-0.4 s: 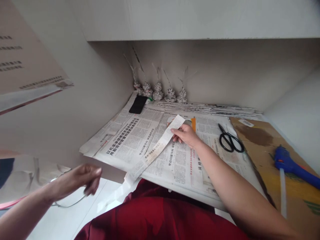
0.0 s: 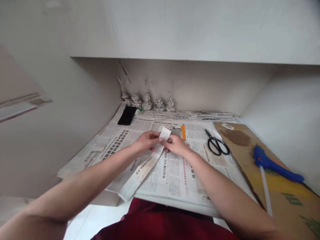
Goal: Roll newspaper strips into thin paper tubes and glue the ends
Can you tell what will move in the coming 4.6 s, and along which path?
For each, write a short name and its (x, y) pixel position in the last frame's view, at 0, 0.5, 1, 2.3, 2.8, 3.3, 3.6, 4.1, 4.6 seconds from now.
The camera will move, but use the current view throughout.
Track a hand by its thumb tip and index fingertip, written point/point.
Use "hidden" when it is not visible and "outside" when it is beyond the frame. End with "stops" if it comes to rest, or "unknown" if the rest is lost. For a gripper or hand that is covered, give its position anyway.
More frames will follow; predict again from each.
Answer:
long newspaper strip: (145, 167) (156, 156) (159, 164) (157, 162) stops
left hand: (164, 139)/(162, 137) (163, 130)/(163, 129) (171, 134)/(172, 135) (170, 133)/(170, 135) (170, 134)/(169, 135) (169, 134)/(170, 135) (170, 134)/(171, 136) (170, 134)/(171, 135) (171, 137)/(171, 137)
right hand: (160, 143)/(162, 144) (170, 135)/(168, 127) (172, 133)/(171, 135) (170, 133)/(167, 132) (169, 132)/(167, 133) (170, 131)/(168, 132) (169, 131)/(170, 133) stops

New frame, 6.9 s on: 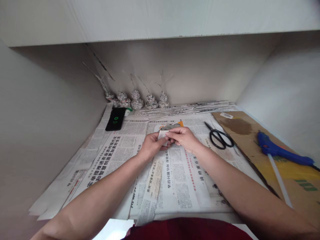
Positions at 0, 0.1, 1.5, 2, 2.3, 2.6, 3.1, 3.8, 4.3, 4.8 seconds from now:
left hand: (171, 136)/(172, 138) (171, 137)/(172, 138) (171, 141)/(172, 140) (173, 140)/(171, 137) (172, 137)/(171, 140) (173, 138)/(172, 141) (173, 139)/(173, 145) (175, 141)/(175, 149) (175, 141)/(177, 148) (176, 142)/(179, 147)

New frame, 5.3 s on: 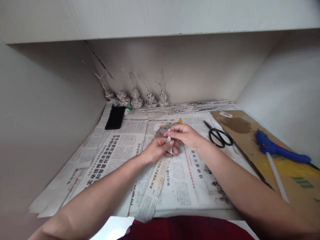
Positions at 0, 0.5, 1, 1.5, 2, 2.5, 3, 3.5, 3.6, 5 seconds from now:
right hand: (166, 133)/(167, 135) (167, 130)/(174, 133) (167, 131)/(168, 134) (168, 132)/(174, 134) (167, 132)/(170, 135) (169, 132)/(166, 128) (169, 130)/(169, 132) (170, 125)/(165, 126) (169, 126)/(168, 128) (170, 128)/(170, 130)

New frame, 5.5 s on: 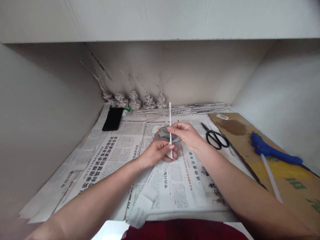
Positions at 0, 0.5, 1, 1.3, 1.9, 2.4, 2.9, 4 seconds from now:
long newspaper strip: (159, 167) (160, 166) (162, 165) (162, 164) (164, 163) (169, 157) stops
right hand: (168, 128)/(170, 131) (166, 133)/(167, 134) (168, 130)/(171, 133) (167, 131)/(171, 134) (168, 131)/(171, 134) (169, 131)/(166, 133) (171, 129)/(173, 132) (166, 134)/(165, 135)

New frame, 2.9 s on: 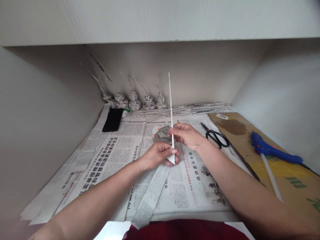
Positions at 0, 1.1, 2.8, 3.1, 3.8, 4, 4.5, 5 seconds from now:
right hand: (170, 129)/(173, 132) (166, 134)/(165, 135) unknown

